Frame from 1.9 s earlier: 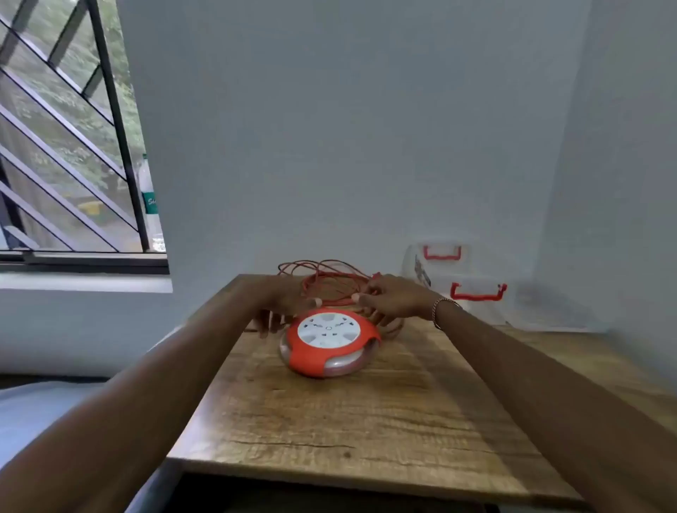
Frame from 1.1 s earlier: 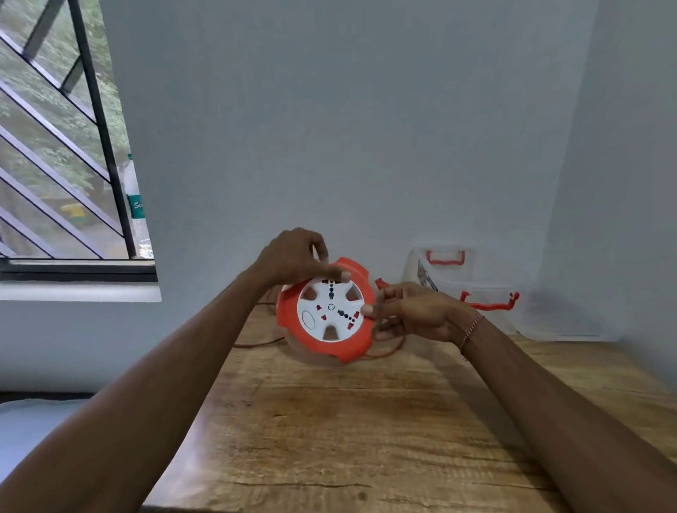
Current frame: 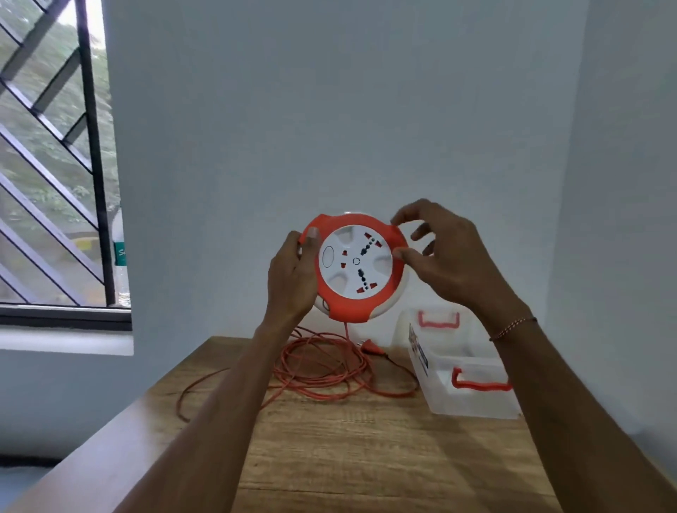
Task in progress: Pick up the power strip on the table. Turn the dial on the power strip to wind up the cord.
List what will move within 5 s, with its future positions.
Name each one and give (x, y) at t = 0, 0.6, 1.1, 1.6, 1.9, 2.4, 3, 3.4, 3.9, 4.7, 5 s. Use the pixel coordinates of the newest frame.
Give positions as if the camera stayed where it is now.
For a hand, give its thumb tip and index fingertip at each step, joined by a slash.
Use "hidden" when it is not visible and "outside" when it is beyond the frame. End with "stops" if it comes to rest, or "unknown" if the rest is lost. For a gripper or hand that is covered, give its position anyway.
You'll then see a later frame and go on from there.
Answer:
round orange and white power strip reel with cord: (354, 263) (358, 267) (363, 264) (360, 265) (363, 264) (362, 263) (364, 262) (365, 263) (368, 264) stops
left hand: (311, 228)/(319, 249) (321, 225)/(328, 246) (321, 221)/(328, 243) (320, 221)/(328, 240) (322, 219)/(329, 242) (323, 217)/(329, 238) (323, 218)/(329, 242) (325, 218)/(332, 240) (328, 217)/(333, 243) stops
right hand: (391, 251)/(394, 223) (373, 290)/(339, 257) (351, 258)/(364, 231) (371, 301)/(338, 268) (353, 281)/(356, 236) (378, 295)/(347, 266) (347, 267)/(363, 231) (376, 300)/(345, 269) (360, 284)/(355, 237) (374, 297)/(341, 257) (363, 287)/(355, 241)

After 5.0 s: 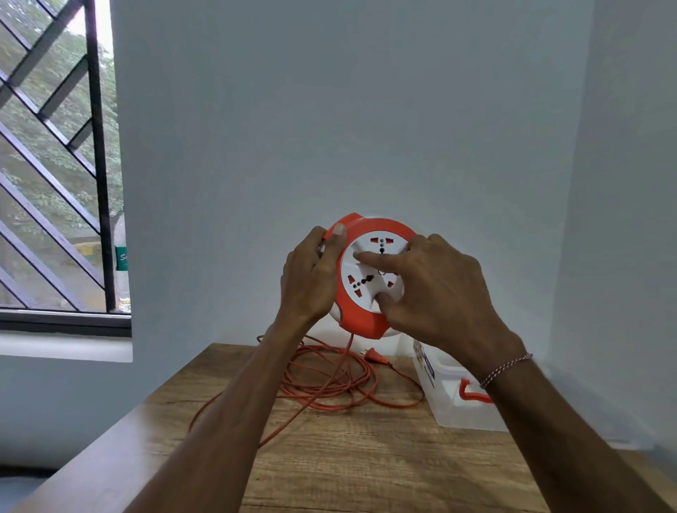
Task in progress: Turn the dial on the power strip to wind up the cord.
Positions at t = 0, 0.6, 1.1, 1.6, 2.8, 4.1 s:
right hand: (371, 294)/(362, 247) (375, 277)/(376, 255) (380, 302)/(355, 258) (359, 273)/(377, 240) (389, 291)/(368, 270) (382, 304)/(350, 268)

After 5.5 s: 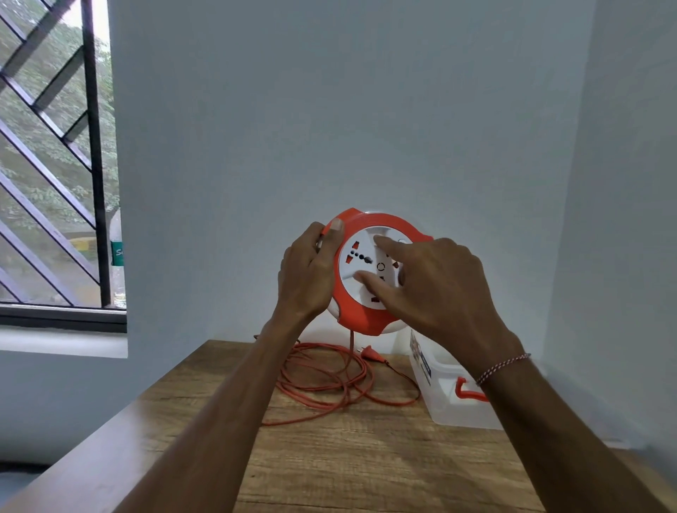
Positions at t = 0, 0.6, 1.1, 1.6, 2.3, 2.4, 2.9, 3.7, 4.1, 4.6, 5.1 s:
right hand: (356, 273)/(377, 233) (382, 296)/(345, 260) (378, 294)/(358, 252) (373, 272)/(373, 250) (368, 288)/(365, 241) (358, 284)/(370, 237) (389, 302)/(363, 275) (374, 298)/(359, 252) (357, 269)/(379, 234) (379, 301)/(346, 264) (355, 278)/(371, 233)

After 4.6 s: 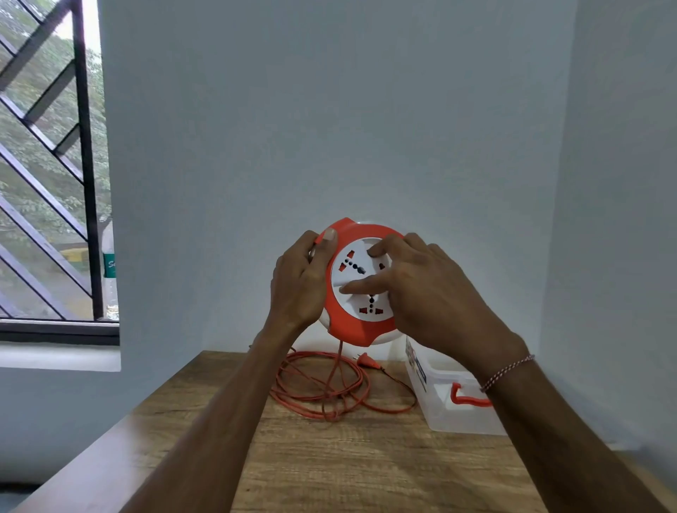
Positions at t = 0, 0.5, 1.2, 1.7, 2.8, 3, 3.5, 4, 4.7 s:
right hand: (371, 309)/(338, 273) (346, 287)/(362, 241) (372, 314)/(342, 275) (344, 289)/(362, 241) (366, 308)/(354, 262) (359, 300)/(358, 251) (349, 275)/(376, 249) (370, 312)/(337, 271) (357, 276)/(369, 253)

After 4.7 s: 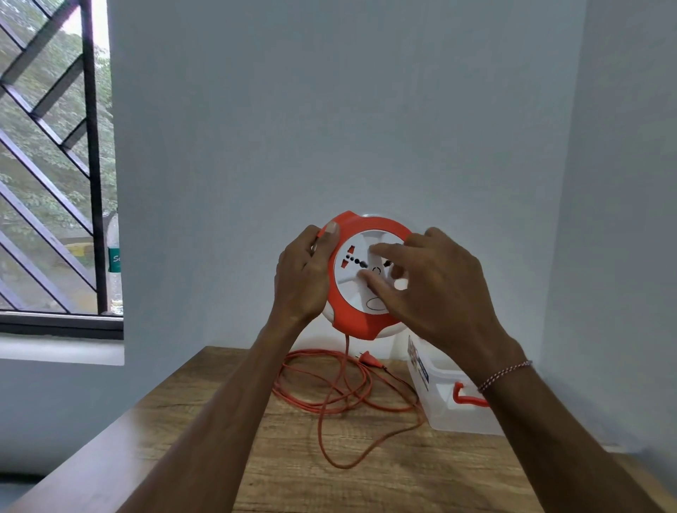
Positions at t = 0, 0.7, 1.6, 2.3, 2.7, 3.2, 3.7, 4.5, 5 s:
right hand: (364, 274)/(375, 251) (370, 299)/(361, 249) (378, 309)/(349, 270) (352, 274)/(376, 238) (379, 305)/(358, 274) (364, 302)/(361, 249) (367, 278)/(381, 252) (353, 276)/(377, 232) (381, 300)/(353, 263)

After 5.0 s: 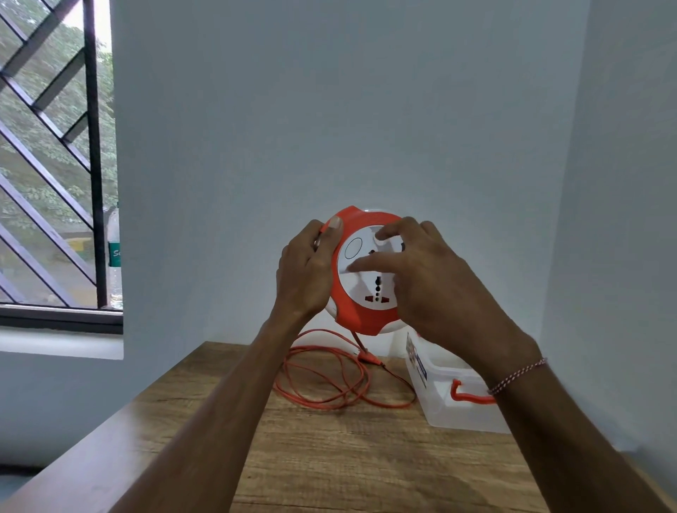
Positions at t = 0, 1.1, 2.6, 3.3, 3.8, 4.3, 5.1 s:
right hand: (381, 296)/(354, 259) (352, 268)/(382, 239) (381, 307)/(354, 270) (354, 278)/(378, 235) (385, 297)/(371, 270) (373, 315)/(350, 262) (356, 266)/(383, 237)

